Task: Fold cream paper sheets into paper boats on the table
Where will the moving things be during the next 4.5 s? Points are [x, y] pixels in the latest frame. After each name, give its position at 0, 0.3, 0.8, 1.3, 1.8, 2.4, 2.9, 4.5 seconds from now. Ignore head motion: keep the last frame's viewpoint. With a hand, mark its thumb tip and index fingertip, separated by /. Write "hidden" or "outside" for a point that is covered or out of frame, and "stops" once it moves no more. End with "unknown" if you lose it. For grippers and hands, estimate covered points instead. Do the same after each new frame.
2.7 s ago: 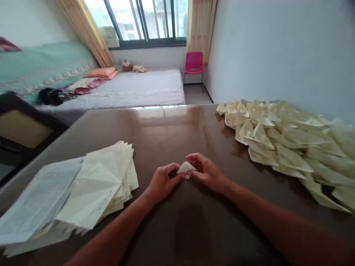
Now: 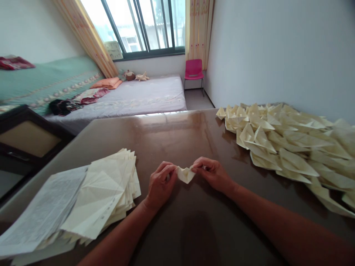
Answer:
cream paper boat: [185, 174] [184, 165] [186, 160] [186, 165] [185, 167] [187, 172] [187, 171] [190, 175]
left hand: [177, 170]/[178, 172] [173, 165]/[173, 168] [174, 165]/[174, 167] [181, 173]/[181, 171] [180, 170]/[177, 171] [184, 174]/[179, 168] [183, 174]/[180, 162] [184, 180]/[189, 180]
right hand: [192, 168]/[193, 171] [196, 162]/[195, 161] [199, 157]/[201, 157] [196, 166]/[197, 164] [195, 165]/[197, 163] [191, 178]/[192, 174] [193, 173]/[192, 172] [190, 177]/[191, 174]

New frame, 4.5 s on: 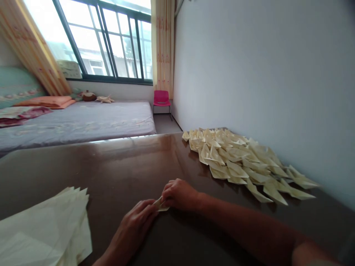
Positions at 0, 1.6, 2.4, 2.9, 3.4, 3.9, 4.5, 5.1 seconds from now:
cream paper boat: [161, 205] [251, 138] hidden hidden hidden hidden hidden hidden
creased cream paper sheet: [39, 229] [39, 229] [39, 229] outside [156, 203] [158, 194] stops
left hand: [155, 213]/[161, 210] [159, 218]/[165, 210] outside/[57, 249] outside [172, 236]/[171, 210] [146, 208]/[142, 190] [145, 207]/[149, 199] [151, 212]/[156, 199]
right hand: [162, 207]/[163, 203] [253, 128]/[247, 134] [193, 214]/[183, 204] [192, 213]/[182, 206] [173, 211]/[163, 212] [172, 192]/[178, 199] [173, 192]/[167, 190] [173, 193]/[167, 189]

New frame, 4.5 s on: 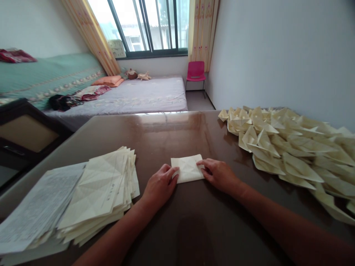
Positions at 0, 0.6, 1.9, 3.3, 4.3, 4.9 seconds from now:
left hand: [177, 175]/[180, 170] [182, 181]/[187, 171] [183, 188]/[185, 178] [179, 182]/[186, 175] [178, 191]/[181, 192] [176, 191]/[179, 190]
right hand: [203, 170]/[197, 166] [204, 170]/[197, 165] [213, 186]/[211, 188] [199, 182]/[197, 182] [196, 168]/[196, 169] [194, 167]/[197, 167]

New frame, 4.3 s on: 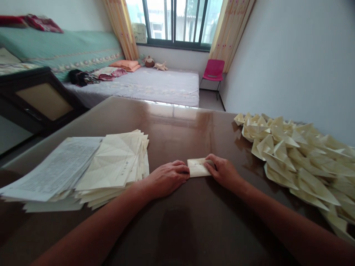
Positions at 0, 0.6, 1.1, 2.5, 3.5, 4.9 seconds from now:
creased cream paper sheet: [199, 167] [199, 167] [199, 167] [200, 167] [209, 186] [199, 166]
left hand: [188, 180]/[190, 183] [186, 181]/[188, 181] [197, 202]/[202, 176] [190, 181]/[190, 182] [197, 182]/[208, 176] [193, 177]/[198, 169]
right hand: [206, 164]/[206, 164] [203, 162]/[206, 163] [204, 161]/[206, 163] [209, 177]/[207, 160] [208, 167]/[204, 166] [207, 188]/[202, 170]

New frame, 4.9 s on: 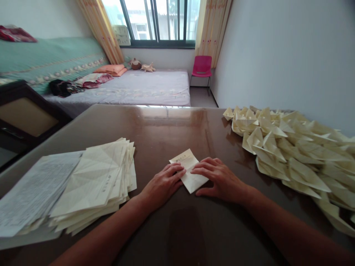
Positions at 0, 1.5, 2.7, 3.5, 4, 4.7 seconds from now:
creased cream paper sheet: [189, 171] [188, 165] [188, 164] [191, 160] [190, 176] [192, 173]
left hand: [183, 183]/[188, 173] [180, 185]/[186, 179] [184, 187]/[192, 178] [180, 178]/[187, 170] [191, 196]/[195, 191] [188, 181]/[185, 183]
right hand: [197, 193]/[191, 174] [198, 169]/[202, 173] [196, 179]/[191, 173] [204, 166]/[201, 164] [202, 166]/[196, 169] [202, 181]/[197, 180]

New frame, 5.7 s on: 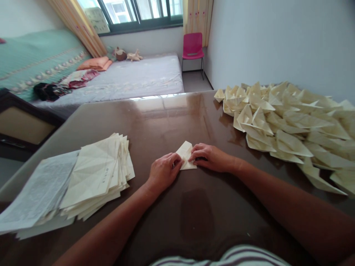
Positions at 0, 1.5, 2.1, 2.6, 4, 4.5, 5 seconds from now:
creased cream paper sheet: [186, 157] [183, 156] [183, 157] [184, 154] [184, 163] stops
left hand: [183, 161]/[180, 164] [185, 177]/[188, 163] [190, 190]/[191, 166] [181, 167]/[183, 164] [179, 176]/[180, 165] [176, 172]/[181, 164] [174, 174]/[179, 167]
right hand: [195, 162]/[190, 163] [195, 169]/[188, 167] [202, 178]/[195, 170] [193, 168]/[187, 164] [192, 165]/[186, 164] [190, 175]/[185, 163] [189, 177]/[184, 162]

